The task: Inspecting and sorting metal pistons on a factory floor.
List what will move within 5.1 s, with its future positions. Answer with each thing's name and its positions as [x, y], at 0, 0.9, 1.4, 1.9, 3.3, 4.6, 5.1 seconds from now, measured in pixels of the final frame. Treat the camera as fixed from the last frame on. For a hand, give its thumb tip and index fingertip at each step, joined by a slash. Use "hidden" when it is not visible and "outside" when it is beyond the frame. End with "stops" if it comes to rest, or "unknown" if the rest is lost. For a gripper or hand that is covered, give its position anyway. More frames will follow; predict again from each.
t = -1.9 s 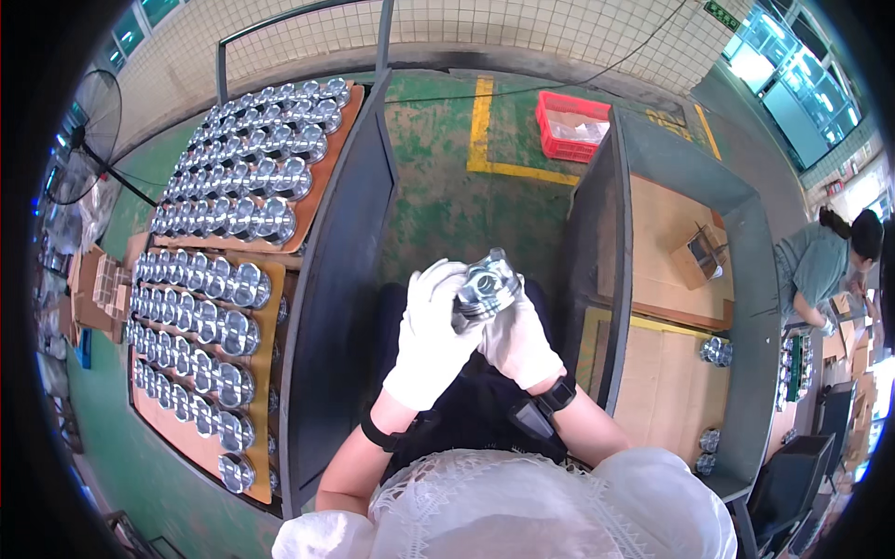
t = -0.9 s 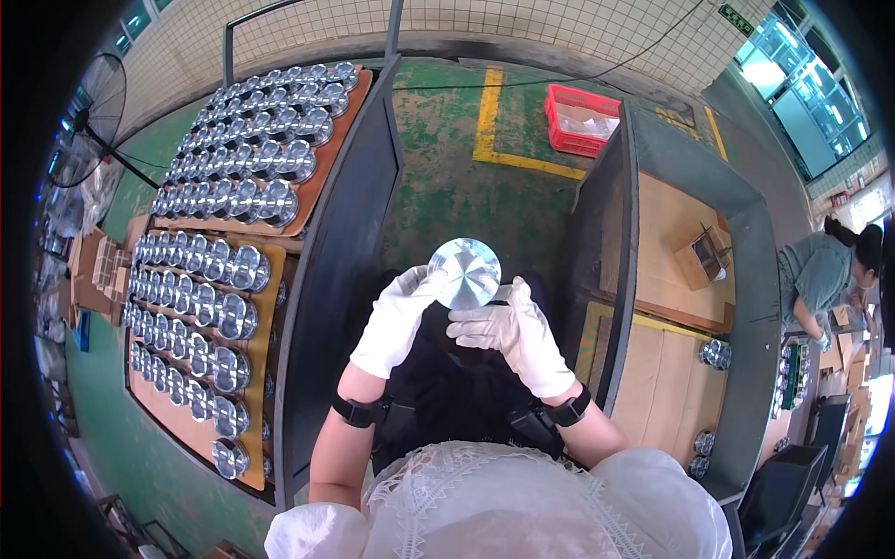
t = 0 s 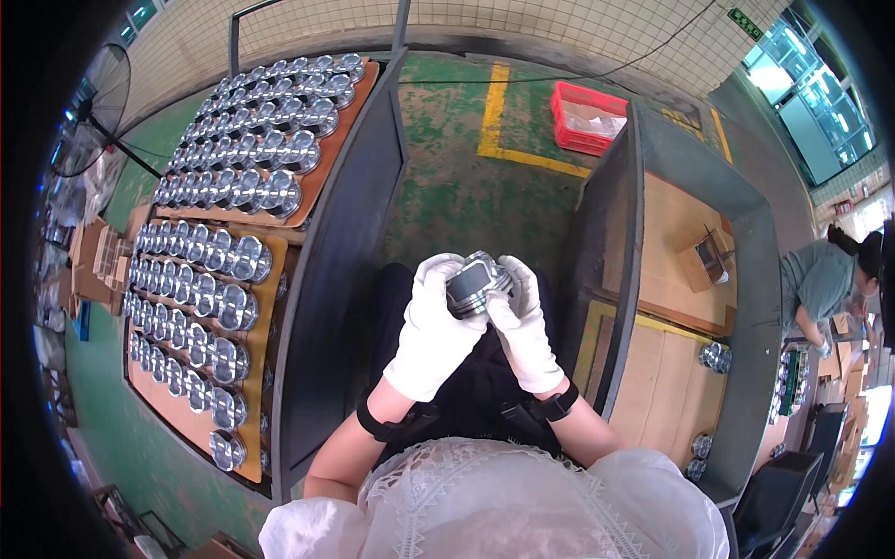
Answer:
shiny metal piston: [478, 284] [485, 283] [485, 288] [496, 305] [501, 319] [200, 427] hidden
left hand: [485, 306]/[459, 269] [462, 296]/[459, 271] [499, 312]/[460, 268] [501, 326]/[476, 280] [508, 338]/[487, 291] [205, 425]/[196, 423] [376, 380]/[374, 367]
right hand: [495, 292]/[500, 261] [463, 313]/[518, 257] [530, 273]/[489, 265] [547, 272]/[502, 253] [531, 273]/[479, 268] [704, 340]/[700, 329] [666, 394]/[680, 399]

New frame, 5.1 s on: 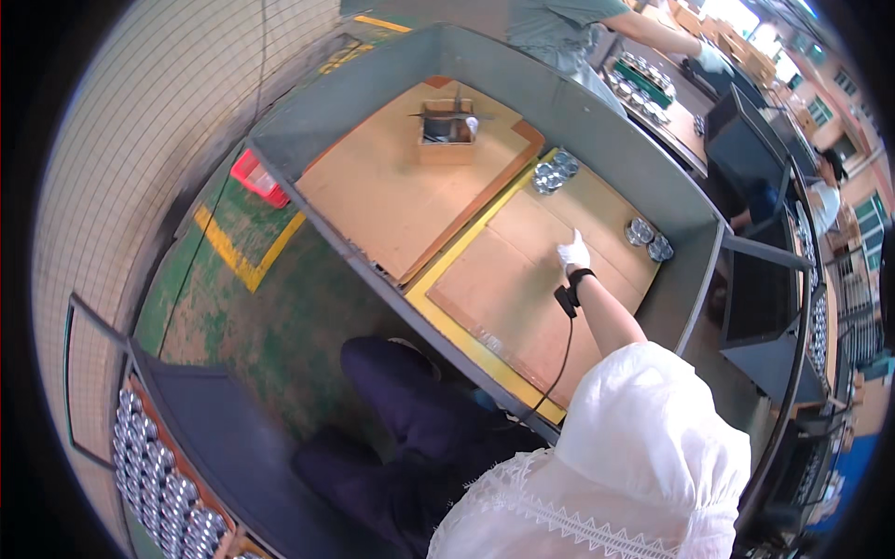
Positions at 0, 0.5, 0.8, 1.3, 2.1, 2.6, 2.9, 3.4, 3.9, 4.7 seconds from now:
shiny metal piston: [639, 232] [639, 232] [649, 234] [573, 236] [256, 480] [263, 488] [276, 493] [279, 503] [289, 507] [281, 491]
left hand: outside/[342, 557] [348, 536]/[347, 532] [356, 518]/[355, 515] [362, 506]/[356, 496] [303, 472]/[288, 461] [307, 479]/[274, 478] [317, 486]/[277, 489] [311, 477]/[270, 490] [329, 487]/[280, 486] [317, 478]/[280, 480]
right hand: [566, 245]/[583, 230] [596, 216]/[605, 209] [653, 237]/[659, 243] [586, 240]/[576, 247] [293, 445]/[286, 447] [290, 436]/[284, 456] [296, 424]/[281, 457] [307, 470]/[289, 425] [314, 452]/[299, 485] [320, 489]/[287, 439]

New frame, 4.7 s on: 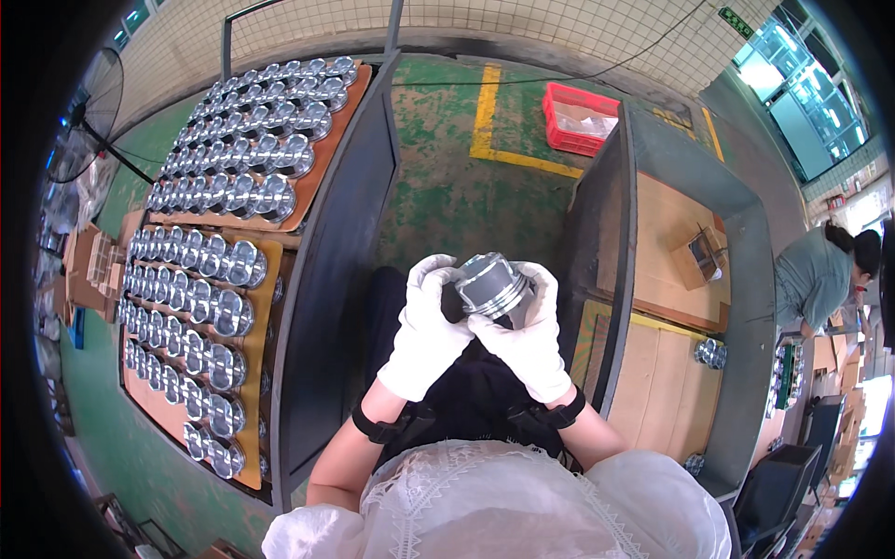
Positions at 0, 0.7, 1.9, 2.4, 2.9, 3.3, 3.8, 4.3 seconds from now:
shiny metal piston: [491, 285] [490, 285] [499, 305] [484, 299] [482, 299] [508, 316] [498, 313] [488, 305]
left hand: [473, 310]/[458, 275] [445, 291]/[443, 275] [510, 325]/[477, 277] [481, 298]/[464, 277] [475, 300]/[466, 281] [513, 337]/[488, 286] [504, 337]/[483, 285] [499, 327]/[469, 291]
right hand: [473, 318]/[516, 268] [471, 311]/[515, 271] [534, 281]/[497, 271] [521, 282]/[474, 278] [505, 290]/[475, 270] [532, 272]/[487, 266] [542, 271]/[494, 263] [526, 279]/[496, 280]

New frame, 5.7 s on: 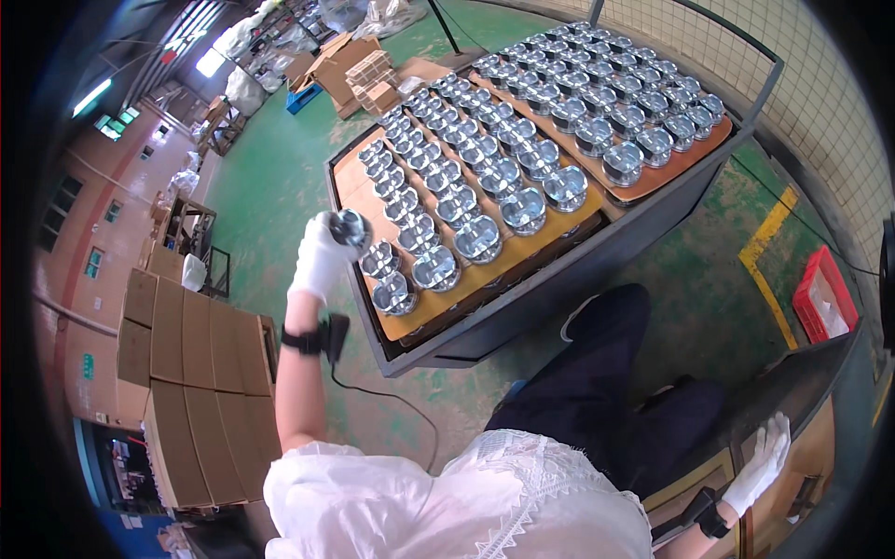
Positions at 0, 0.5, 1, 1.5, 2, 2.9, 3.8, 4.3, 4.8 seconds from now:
shiny metal piston: [348, 229] [417, 213] hidden hidden hidden hidden hidden hidden hidden
shiny metal piston: [774, 541] [774, 541] [774, 541] [774, 541] outside [714, 528] [714, 528] [701, 513] [704, 500]
shiny metal piston: [775, 550] [775, 550] [775, 550] [775, 550] [775, 550] [775, 550] outside outside outside
shiny metal piston: hidden hidden outside outside outside [709, 523] [709, 523] [685, 502] [692, 488]
left hand: [363, 248]/[344, 227] [376, 240]/[381, 228] [649, 447]/[658, 450] [661, 370]/[663, 373] [647, 358]/[647, 361] [658, 371]/[657, 377] [737, 496]/[749, 496] [689, 507]/[693, 505] [692, 515]/[695, 508]

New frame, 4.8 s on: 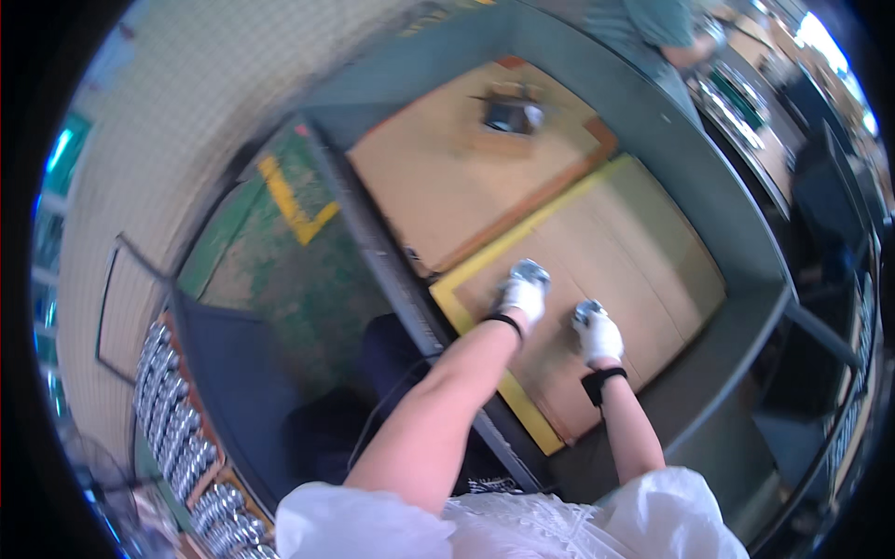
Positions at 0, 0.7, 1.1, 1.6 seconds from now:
shiny metal piston: [529, 277] [239, 530] outside outside
shiny metal piston: [587, 314] [408, 338] [253, 348] [209, 462]
shiny metal piston: [509, 305] [276, 526] outside outside
left hand: [546, 291]/[541, 285] [264, 520]/[261, 519] outside outside
right hand: [583, 323]/[590, 319] [560, 254]/[559, 254] [322, 241]/[334, 212] [251, 370]/[256, 344]

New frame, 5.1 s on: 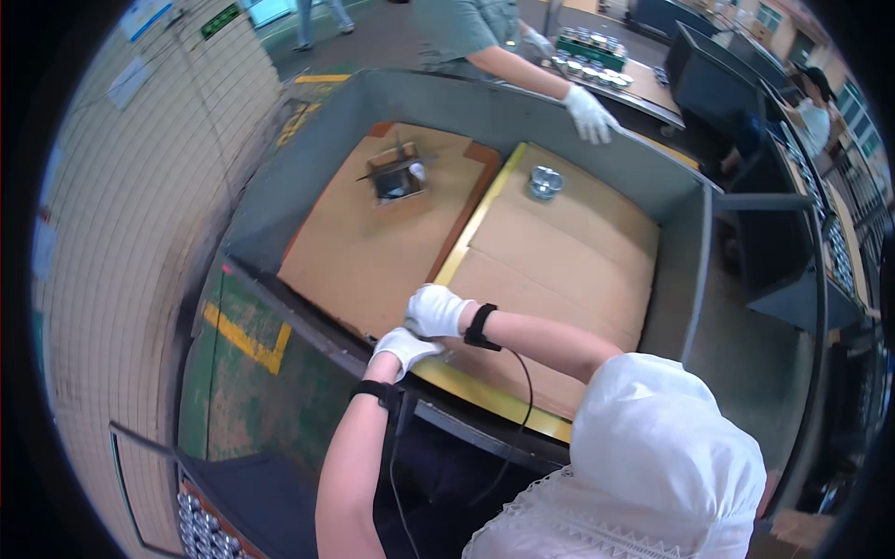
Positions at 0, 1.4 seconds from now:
cardboard-covered yellow board: [543, 279] [521, 284]
left hand: [424, 349]/[404, 339] [393, 295]/[375, 316]
right hand: [401, 330]/[410, 327] [639, 311]/[632, 319]

